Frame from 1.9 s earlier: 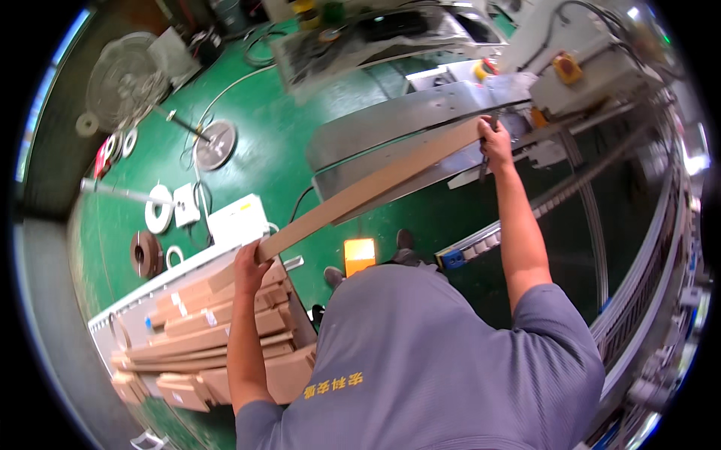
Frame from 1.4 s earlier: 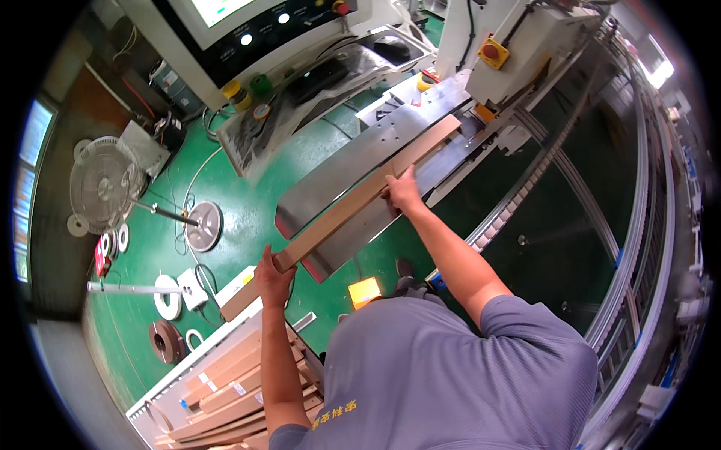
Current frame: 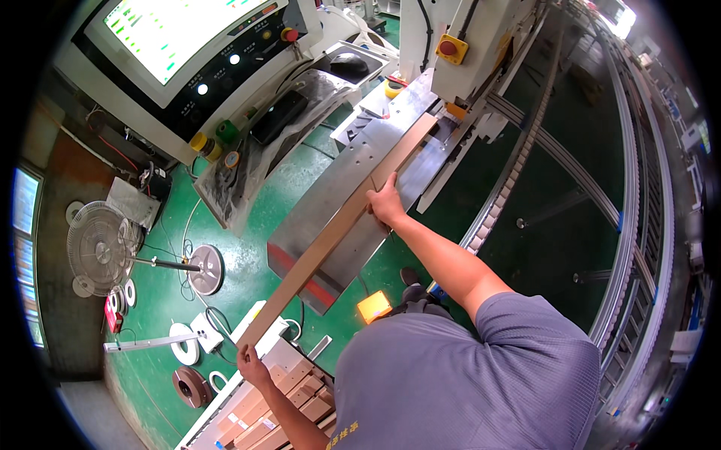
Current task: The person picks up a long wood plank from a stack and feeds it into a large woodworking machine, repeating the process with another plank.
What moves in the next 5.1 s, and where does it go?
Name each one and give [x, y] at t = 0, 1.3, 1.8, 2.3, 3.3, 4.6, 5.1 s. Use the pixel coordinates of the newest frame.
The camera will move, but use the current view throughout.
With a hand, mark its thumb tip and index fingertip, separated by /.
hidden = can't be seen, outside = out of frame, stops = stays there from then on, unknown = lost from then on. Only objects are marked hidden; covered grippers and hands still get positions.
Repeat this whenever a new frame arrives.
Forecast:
long plain wood plank: [341, 223] [368, 193] [402, 152] [413, 131] hidden hidden hidden
wood plank with blue tape: [265, 408] [265, 408] [265, 408] [256, 409] [300, 320] [329, 238] [346, 216]
flat dark metal scraper blade: [377, 200] [389, 190] [394, 199] [393, 203] [401, 201] [382, 198] [402, 179]
left hand: [250, 346]/[247, 345] [317, 293]/[311, 284] [287, 368]/[279, 361] [311, 363]/[300, 353] [286, 367]/[270, 358] [253, 350]/[238, 346] [258, 342]/[249, 334]
right hand: [370, 193]/[399, 175] [379, 182]/[405, 167] [378, 183]/[389, 176] [376, 191]/[379, 190] [388, 210]/[377, 190] [374, 188]/[402, 173] [392, 167]/[418, 152]

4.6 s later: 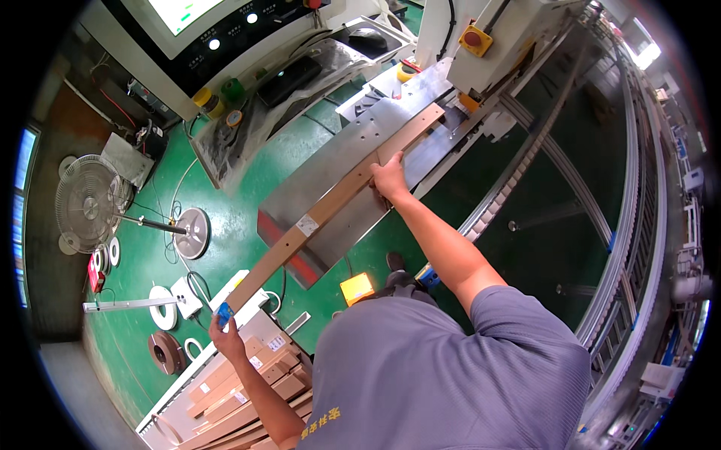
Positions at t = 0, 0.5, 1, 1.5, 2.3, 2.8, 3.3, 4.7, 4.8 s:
wood plank with blue tape: [324, 210] [346, 189] [354, 180] [383, 156] [420, 118] [438, 108] [448, 98] hidden hidden
wood plank with two white labels: [237, 382] [237, 382] [237, 382] [237, 382] [237, 382] [237, 382] [234, 379] [326, 216] [329, 208]
flat dark metal scraper blade: [381, 178] [403, 162] [405, 163] [412, 161] [412, 158] [417, 151] [351, 151] [347, 155] [347, 155]
left hand: [231, 321]/[216, 316] [237, 313]/[229, 304] [243, 307]/[240, 299] [282, 282]/[268, 267] [289, 346]/[280, 335] [293, 338]/[282, 332] [301, 328]/[286, 317] [274, 284]/[252, 268] [273, 277]/[251, 260]
right hand: [374, 166]/[404, 156] [396, 149]/[423, 138] [395, 148]/[423, 137] [399, 144]/[414, 137] [398, 140]/[409, 138] [400, 142]/[408, 134] [341, 167]/[325, 151] [371, 159]/[399, 140] [374, 151]/[401, 133]

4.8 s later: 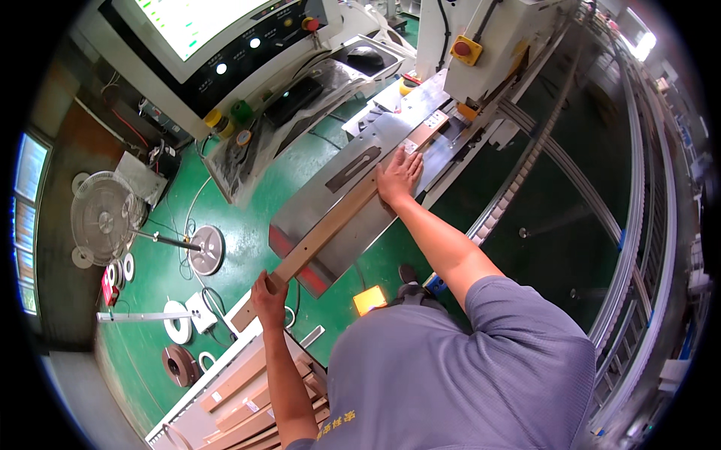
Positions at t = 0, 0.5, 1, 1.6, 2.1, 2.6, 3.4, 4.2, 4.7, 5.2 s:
wood plank with two white labels: [336, 219] [339, 218] [336, 218] [261, 372] [244, 441] [240, 427] [259, 401] [265, 397] [265, 391] [271, 404]
flat dark metal scraper blade: [353, 169] [353, 169] [353, 169] [355, 164] [332, 205] [257, 331] [271, 382] [270, 379] [280, 363] [417, 231]
left hand: [285, 287]/[264, 272] [247, 330]/[226, 315] [233, 322]/[232, 321] outside unknown

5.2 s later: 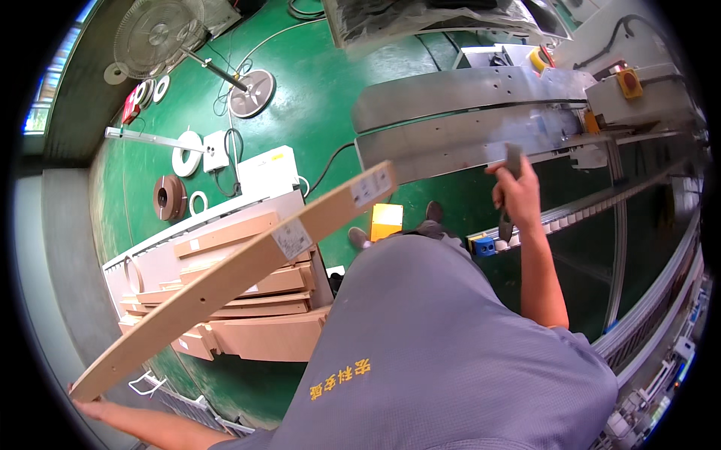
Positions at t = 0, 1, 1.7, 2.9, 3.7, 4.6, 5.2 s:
wood plank with two white labels: [242, 270] [451, 121] [513, 112] hidden hidden hidden hidden
short wood plank with white label: [225, 235] [225, 235] [225, 235] [343, 165] [415, 145] [403, 132] [285, 252]
flat dark metal scraper blade: [510, 189] [501, 131] [465, 143] [407, 149] [516, 159] [479, 151] [305, 254]
right hand: [501, 170]/[502, 148] [504, 113]/[524, 117] [463, 123]/[493, 126] [395, 155]/[396, 141] [526, 140]/[536, 143] [464, 147]/[466, 119] [328, 261]/[265, 222]

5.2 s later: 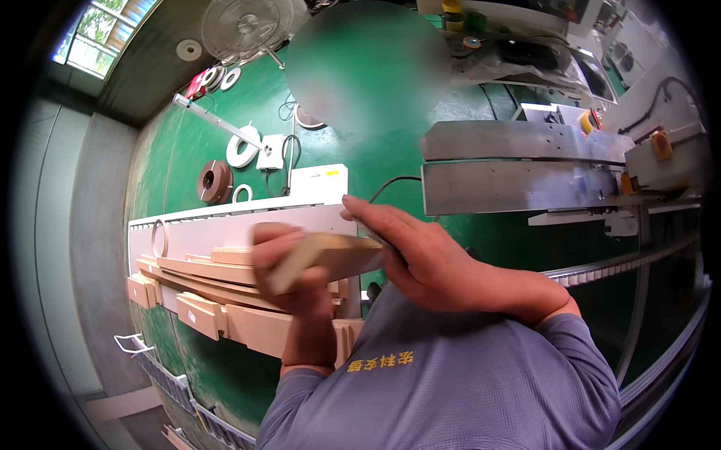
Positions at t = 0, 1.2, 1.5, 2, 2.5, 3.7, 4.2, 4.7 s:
short wood plank with white label: [329, 256] [383, 264] [401, 270] [383, 266] [270, 259] [535, 169] [557, 169] [589, 166]
flat dark metal scraper blade: [381, 238] [413, 252] [419, 253] [408, 254] [476, 221] [523, 192] [557, 189] [574, 181]
left hand: [308, 274]/[288, 236] [405, 261]/[376, 248] [418, 268]/[392, 254] [405, 269]/[376, 253] [120, 271]/[119, 245] [428, 209]/[427, 191] [484, 219]/[489, 198] [477, 217]/[489, 203]
right hand: [395, 253]/[356, 199] [424, 272]/[392, 230] [427, 270]/[394, 229] [423, 271]/[388, 229] [476, 234]/[463, 194] [525, 177]/[550, 184] [559, 174]/[569, 176] [572, 169]/[574, 173]

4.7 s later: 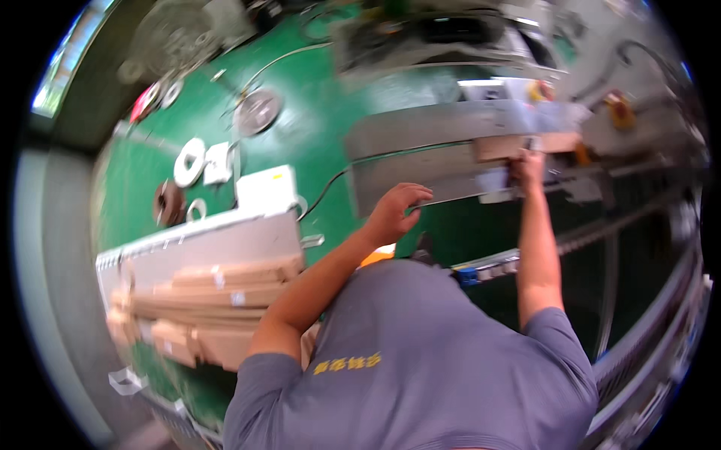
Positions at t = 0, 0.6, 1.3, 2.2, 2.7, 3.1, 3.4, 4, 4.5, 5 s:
short wood plank with white label: [541, 143] [559, 142] hidden hidden hidden hidden hidden hidden hidden hidden
short wood plank with white label: [231, 273] [231, 273] [251, 273] [366, 221] [367, 219] [285, 260] [310, 257] [318, 270] [328, 268] [256, 248]
flat dark metal scraper blade: [526, 160] [516, 171] [354, 224] [528, 170] [525, 196] [398, 227] [336, 253] [345, 262] [349, 257] [481, 209]
left hand: [418, 211]/[429, 196] [285, 274]/[278, 259] [339, 253]/[327, 225] [289, 253]/[277, 239] [207, 247]/[208, 229] [234, 288]/[229, 242] [316, 271]/[294, 246] [332, 276]/[306, 258] [350, 273]/[322, 257] [124, 273]/[129, 254]
right hand: [522, 147]/[525, 152] [510, 154]/[508, 150] [349, 231]/[344, 219] [518, 153]/[515, 149] [510, 196]/[510, 175] [394, 242]/[375, 191] [344, 272]/[307, 225] [358, 276]/[320, 241] [365, 276]/[333, 239] [469, 220]/[476, 187]

